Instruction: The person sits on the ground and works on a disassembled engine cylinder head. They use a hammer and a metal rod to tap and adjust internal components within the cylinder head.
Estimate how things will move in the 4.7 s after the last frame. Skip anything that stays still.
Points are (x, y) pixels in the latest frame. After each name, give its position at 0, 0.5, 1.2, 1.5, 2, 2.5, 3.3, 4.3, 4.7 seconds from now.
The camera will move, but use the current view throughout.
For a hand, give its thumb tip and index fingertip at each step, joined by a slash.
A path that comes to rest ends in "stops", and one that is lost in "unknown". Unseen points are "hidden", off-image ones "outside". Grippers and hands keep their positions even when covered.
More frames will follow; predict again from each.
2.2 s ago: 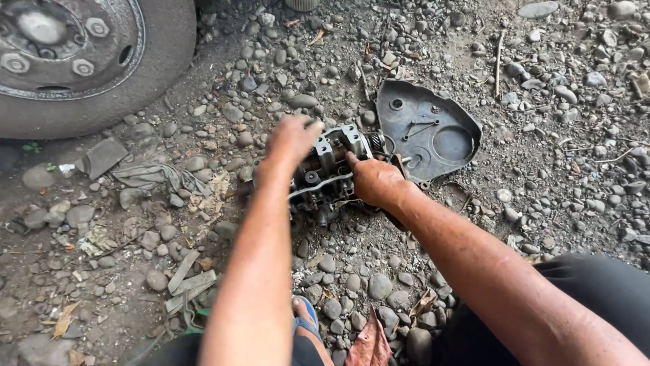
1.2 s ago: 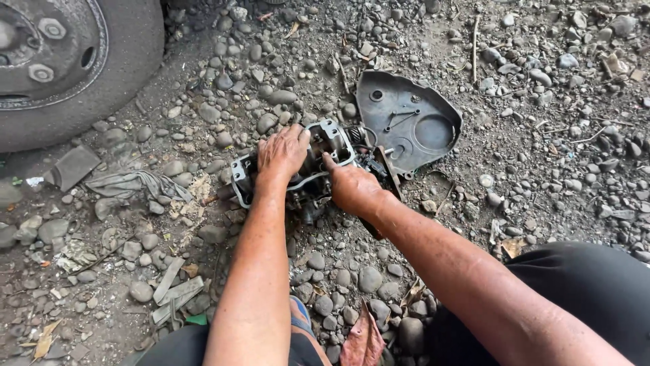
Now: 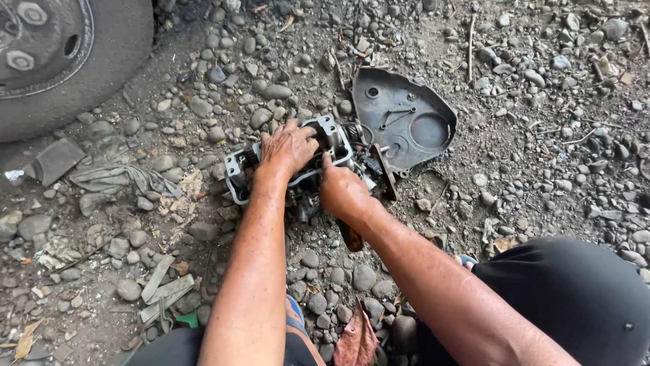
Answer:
screwdriver with orange and black handle: (347, 230) (359, 216) (374, 170) (376, 160) (367, 75) (324, 80) (306, 84) (305, 83) (299, 85)
left hand: (311, 140)/(317, 134) (311, 138)/(316, 133) (322, 108)/(321, 104) (326, 117)/(324, 125) (292, 94)/(289, 107) (316, 135)/(317, 120) (320, 142)/(317, 138) (320, 135)/(309, 143) (314, 128)/(316, 139)
right hand: (327, 188)/(327, 159) (326, 170)/(325, 145) (343, 144)/(330, 133) (355, 121)/(335, 129) (345, 72)/(342, 73) (314, 109)/(316, 92) (298, 111)/(295, 98) (301, 112)/(313, 96) (296, 112)/(298, 100)

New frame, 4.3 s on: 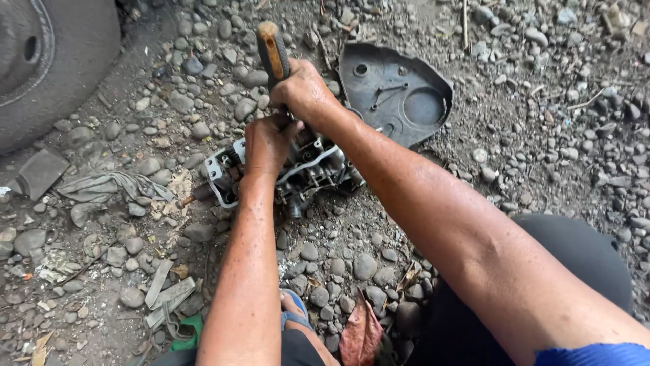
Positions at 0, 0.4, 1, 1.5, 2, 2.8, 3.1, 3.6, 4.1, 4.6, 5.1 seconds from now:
screwdriver with orange and black handle: (277, 69) (271, 72) (276, 77) (275, 77) (275, 85) (276, 77) (281, 82) (278, 77) (279, 81) (286, 78) (287, 84)
left hand: (303, 123)/(292, 133) (296, 117)/(299, 128) (300, 126)/(299, 125) (295, 127)/(297, 133) (297, 125)/(298, 136) (304, 119)/(302, 130) (301, 125)/(302, 124) (302, 120)/(302, 131) (305, 121)/(300, 131) (310, 124)/(307, 124) (309, 123)/(304, 130)
right hand: (277, 102)/(287, 83) (272, 103)/(272, 89) (264, 112)/(258, 94) (272, 111)/(251, 88) (276, 117)/(255, 93) (280, 111)/(256, 93) (283, 114)/(275, 99) (279, 111)/(255, 98) (284, 112)/(289, 99) (287, 110)/(297, 98) (289, 115)/(300, 101)

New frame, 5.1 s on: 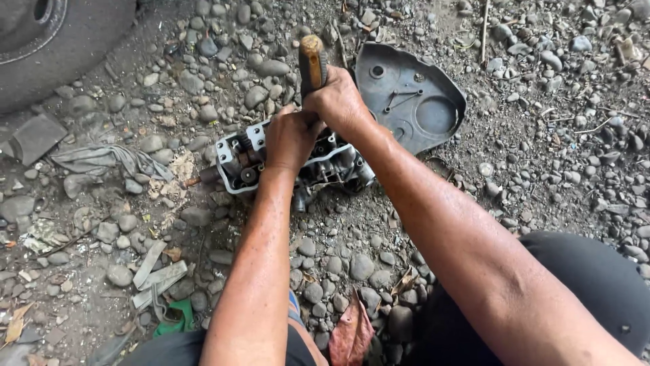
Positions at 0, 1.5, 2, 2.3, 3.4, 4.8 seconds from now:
screwdriver with orange and black handle: (313, 75) (314, 90) (310, 86) (304, 97) (294, 89) (308, 92)
left hand: (326, 118)/(320, 124) (321, 126)/(321, 127) (321, 121)/(318, 126) (317, 123)/(312, 116) (309, 117)/(315, 118) (314, 122)/(317, 128)
right hand: (310, 107)/(324, 94) (303, 116)/(308, 102) (298, 114)/(300, 102) (299, 123)/(294, 109) (300, 116)/(291, 102) (304, 122)/(301, 108)

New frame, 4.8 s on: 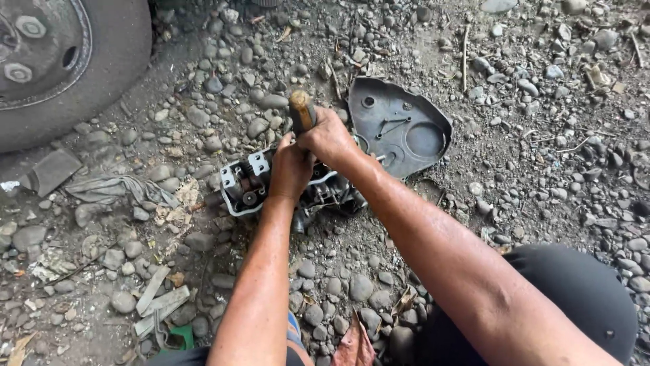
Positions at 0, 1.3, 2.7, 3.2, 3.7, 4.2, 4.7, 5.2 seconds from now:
screwdriver with orange and black handle: (304, 119) (303, 103) (309, 93) (299, 86) (306, 90) (305, 101) (302, 112) (301, 104)
right hand: (301, 146)/(298, 134) (296, 133)/(294, 115) (289, 118)/(287, 105) (290, 118)/(287, 93) (296, 120)/(295, 101) (293, 127)/(291, 114) (294, 140)/(293, 128) (295, 130)/(294, 118)

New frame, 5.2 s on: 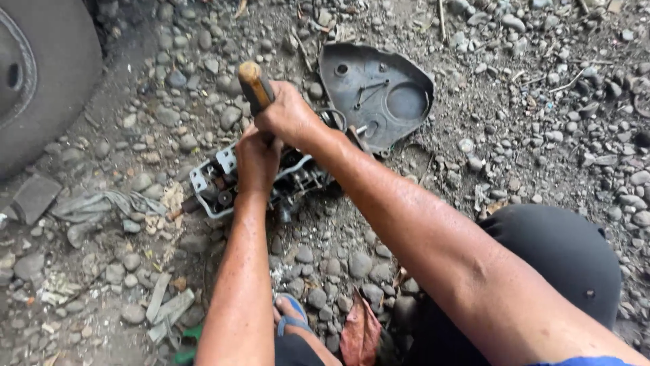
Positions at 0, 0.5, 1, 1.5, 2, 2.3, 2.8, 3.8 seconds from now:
screwdriver with orange and black handle: (259, 96) (274, 87) (258, 107) (256, 108) (271, 100) (268, 93) (255, 84) (311, 48)
left hand: (279, 132)/(282, 136) (285, 135)/(283, 135) (279, 135)/(280, 138) (267, 138)/(275, 144) (275, 133)/(280, 139) (284, 130)/(280, 141) (269, 141)/(282, 129) (84, 182)/(123, 165)
right hand: (258, 126)/(255, 112) (266, 117)/(264, 107) (239, 131)/(232, 117) (249, 137)/(237, 118) (266, 124)/(262, 109) (261, 119)/(263, 112) (257, 115)/(258, 108) (290, 73)/(295, 60)

